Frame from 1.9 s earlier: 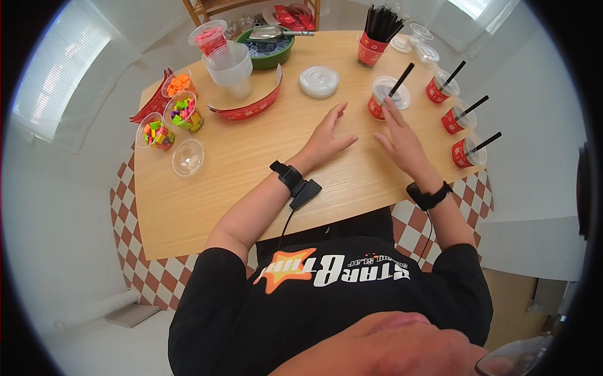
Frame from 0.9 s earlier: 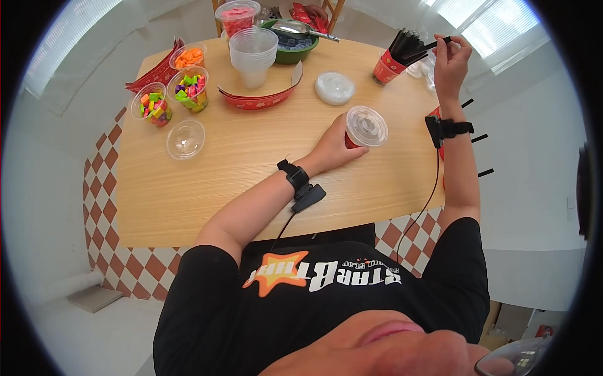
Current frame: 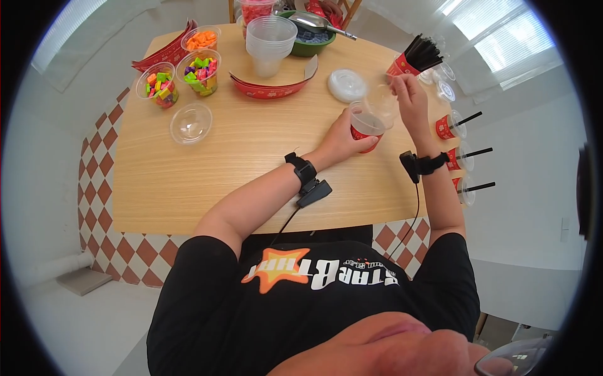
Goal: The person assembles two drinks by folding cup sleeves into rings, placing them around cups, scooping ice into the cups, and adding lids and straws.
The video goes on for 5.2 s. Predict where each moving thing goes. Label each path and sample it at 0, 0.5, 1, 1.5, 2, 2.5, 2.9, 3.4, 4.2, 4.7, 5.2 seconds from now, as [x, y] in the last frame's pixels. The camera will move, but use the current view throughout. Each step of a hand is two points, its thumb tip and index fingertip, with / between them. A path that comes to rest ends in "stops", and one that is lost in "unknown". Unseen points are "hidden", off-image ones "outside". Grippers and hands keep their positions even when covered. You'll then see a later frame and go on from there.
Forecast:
clear flat lid: [382, 102] [347, 83] stops
clear plastic cup: [368, 125] [365, 117] [361, 109] [342, 26] [338, 15] [283, 5] [270, 37] stops
red cup sleeve: [364, 140] [362, 134] [360, 128] [361, 124] [360, 126] [358, 129] [358, 128] [368, 123] [383, 181] [376, 182] [357, 180]
right hand: [393, 80]/[391, 84] [364, 90]/[359, 86] [374, 106]/[370, 74] [332, 41]/[350, 5] [328, 32]/outside [268, 16]/outside [268, 41]/[295, 16] [384, 111]/[372, 108] [386, 202]/[405, 157] [408, 186]/[424, 147] [398, 195]/[416, 154]

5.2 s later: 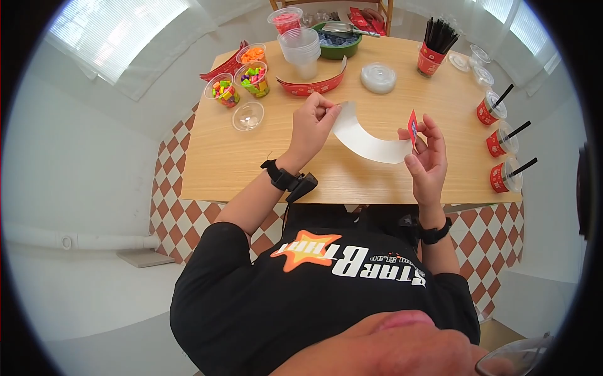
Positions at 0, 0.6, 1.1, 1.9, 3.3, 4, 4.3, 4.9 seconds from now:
red cup sleeve: [371, 147] [366, 143] [378, 148] [330, 108] [311, 91] stops
black straw: [522, 168] [522, 168] [522, 168] [522, 168] [476, 136] [409, 77] [448, 29] [428, 27]
clear flat lid: [513, 175] [513, 175] [513, 175] [513, 175] [467, 143] [393, 112] [392, 110] [389, 107]
clear plastic cup: [507, 176] [507, 176] [507, 176] [507, 176] [460, 147] [391, 118] [390, 116] [389, 113]
red cup sleeve: [497, 178] [497, 178] [497, 178] [497, 178] [449, 150] [383, 129] stops
left hand: [338, 108]/[332, 108] [324, 114]/[324, 111] [336, 147]/[335, 140] [326, 115]/[314, 77] [399, 151]/[405, 121] [396, 136]/[390, 101] stops
right hand: [405, 154]/[423, 117] [413, 143]/[418, 121] [411, 141]/[407, 130] [399, 139]/[395, 130] [456, 155]/[478, 144] [422, 62]/[420, 57] [450, 25]/[466, 14] [425, 41]/[432, 33]

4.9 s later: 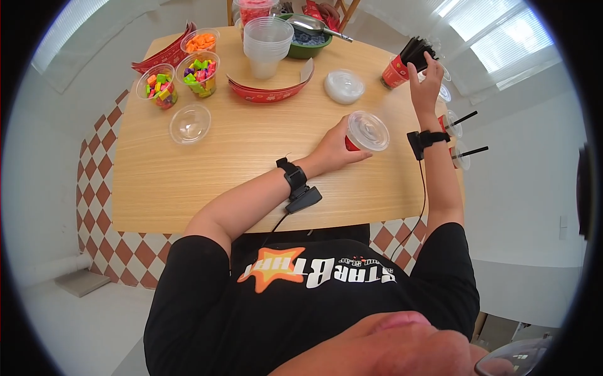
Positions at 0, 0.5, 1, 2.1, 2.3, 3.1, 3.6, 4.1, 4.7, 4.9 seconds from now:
clear flat lid: [368, 131] [371, 107] [341, 85] stops
clear plastic cup: [364, 134] [360, 130] [360, 128] [336, 17] [336, 15] [266, 40] stops
red cup sleeve: [351, 144] [352, 145] [352, 143] [349, 130] [349, 129] [345, 135] [358, 133] [397, 184] [391, 207] [391, 209]
left hand: [370, 156]/[361, 116] [369, 148]/[354, 114] [369, 146]/[353, 111] [364, 135]/[333, 100] [364, 135]/[333, 100] [364, 135]/[339, 103] [368, 143]/[344, 96] [373, 192]/[389, 144] [363, 217]/[385, 169] [364, 221]/[382, 172]
right hand: [412, 62]/[420, 56] [377, 85]/[385, 94] [350, 96]/[350, 93] [324, 37]/[324, 4] [323, 34]/[319, 3] [261, 45]/[289, 18] [377, 109]/[373, 98] [398, 188]/[404, 149] [382, 219]/[394, 175] [382, 223]/[392, 175]

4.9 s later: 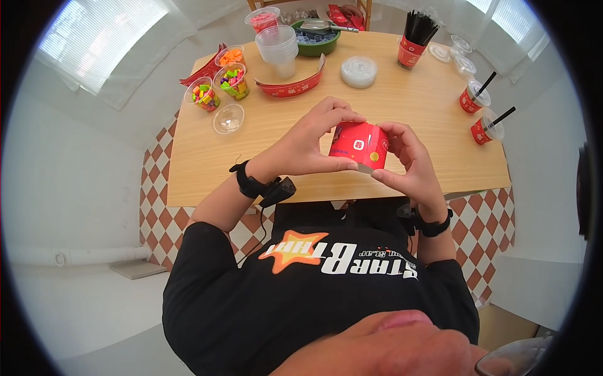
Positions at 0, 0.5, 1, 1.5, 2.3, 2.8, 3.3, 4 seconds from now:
red cup sleeve: [359, 146] [355, 142] [344, 138] [356, 149] [309, 103] [306, 84] [290, 92] [290, 92]
black straw: [501, 118] [501, 118] [501, 118] [501, 118] [501, 118] [501, 118] [501, 118] [417, 104]
clear flat lid: [493, 125] [493, 125] [493, 125] [493, 125] [493, 125] [493, 125] [494, 128] [408, 119]
clear plastic cup: [487, 129] [487, 129] [487, 129] [487, 129] [487, 129] [487, 129] [488, 129] [403, 128]
red cup sleeve: [480, 133] [480, 133] [480, 133] [480, 133] [480, 133] [480, 133] [481, 131] [392, 135]
left hand: [352, 170]/[362, 122] [313, 106]/[319, 93] [314, 103]/[313, 105] [334, 148]/[330, 133] [290, 110]/[286, 100] [302, 97]/[299, 86] [358, 114]/[355, 89] [382, 139]/[379, 102]
right hand: [372, 174]/[379, 127] [393, 151]/[399, 111] [359, 166]/[376, 119] [391, 132]/[388, 124] [373, 139]/[372, 131] [373, 139]/[371, 132] [466, 123]/[485, 127] [400, 130]/[413, 104]

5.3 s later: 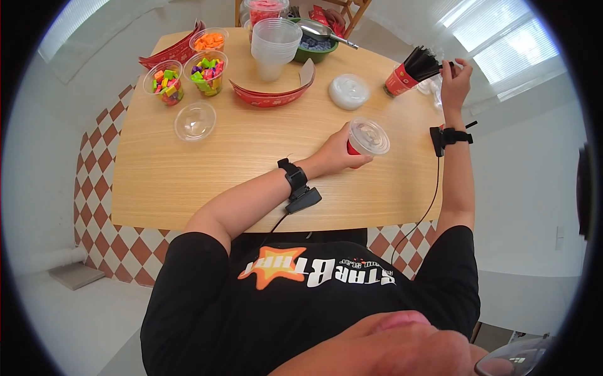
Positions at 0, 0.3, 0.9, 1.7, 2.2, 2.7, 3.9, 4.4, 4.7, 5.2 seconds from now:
black straw: [437, 68] [424, 60] hidden hidden hidden hidden hidden hidden hidden hidden
clear flat lid: [369, 137] [367, 134] [375, 107] [350, 89] stops
clear plastic cup: [364, 141] [363, 139] [358, 133] [352, 120] [349, 44] [335, 14] [276, 40] stops
red cup sleeve: [353, 149] [352, 149] [354, 149] [348, 138] [352, 134] [351, 134] [365, 138] [391, 173] [384, 176] [383, 175]
left hand: [370, 160]/[363, 126] [369, 159]/[361, 124] [368, 149]/[355, 118] [364, 134]/[344, 105] [364, 136]/[341, 106] [364, 137]/[341, 106] [372, 157]/[358, 106] [382, 191]/[397, 145] [374, 202]/[388, 154] [338, 147]/[349, 123]
right hand: [445, 61]/[454, 58] [422, 67]/[428, 61] [384, 91]/[382, 94] [359, 125]/[359, 89] [344, 53]/[362, 22] [322, 25]/outside [380, 133]/[367, 127] [389, 190]/[401, 153] [386, 197]/[397, 161] [423, 198]/[424, 165]

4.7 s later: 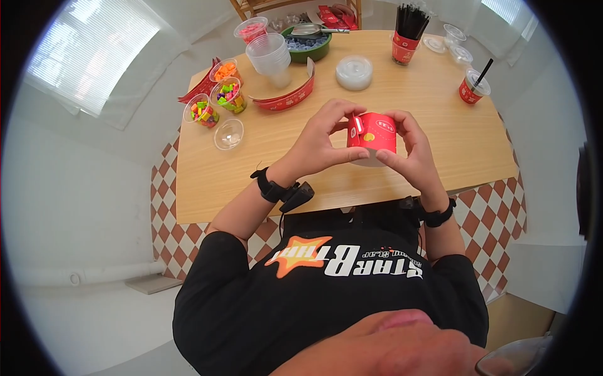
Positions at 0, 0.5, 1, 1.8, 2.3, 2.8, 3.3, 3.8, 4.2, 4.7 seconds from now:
red cup sleeve: [372, 134] [375, 135] [369, 145] [302, 110] [301, 95] [287, 101] stops
black straw: [483, 72] [483, 72] [483, 72] [483, 72] [483, 72] [483, 72] [483, 73] [376, 99] [378, 72] [406, 13]
clear flat lid: [478, 83] [478, 83] [478, 83] [478, 83] [478, 83] [478, 83] [477, 84] [372, 112] [371, 108] [369, 106]
clear plastic cup: [473, 87] [473, 87] [473, 87] [473, 87] [473, 87] [473, 87] [471, 89] [368, 118] [369, 114] [369, 112]
red cup sleeve: [468, 92] [468, 92] [468, 92] [468, 92] [468, 92] [468, 92] [465, 93] [359, 128] [360, 125] [362, 124]
left hand: [366, 162]/[369, 113] [323, 121]/[331, 98] [336, 148]/[350, 133] [285, 123]/[279, 117] [295, 110]/[286, 88] [356, 123]/[353, 102] [374, 132]/[376, 126] [378, 137]/[370, 98] [376, 132]/[366, 100] [375, 127]/[363, 100]
right hand: [375, 154]/[384, 117] [413, 145]/[416, 113] [404, 141]/[400, 121] [383, 145]/[384, 143] [382, 147]/[382, 145] [466, 91]/[497, 89] [468, 85]/[481, 80] [374, 135]/[370, 98] [387, 50]/[384, 36] [407, 7]/[415, 1]

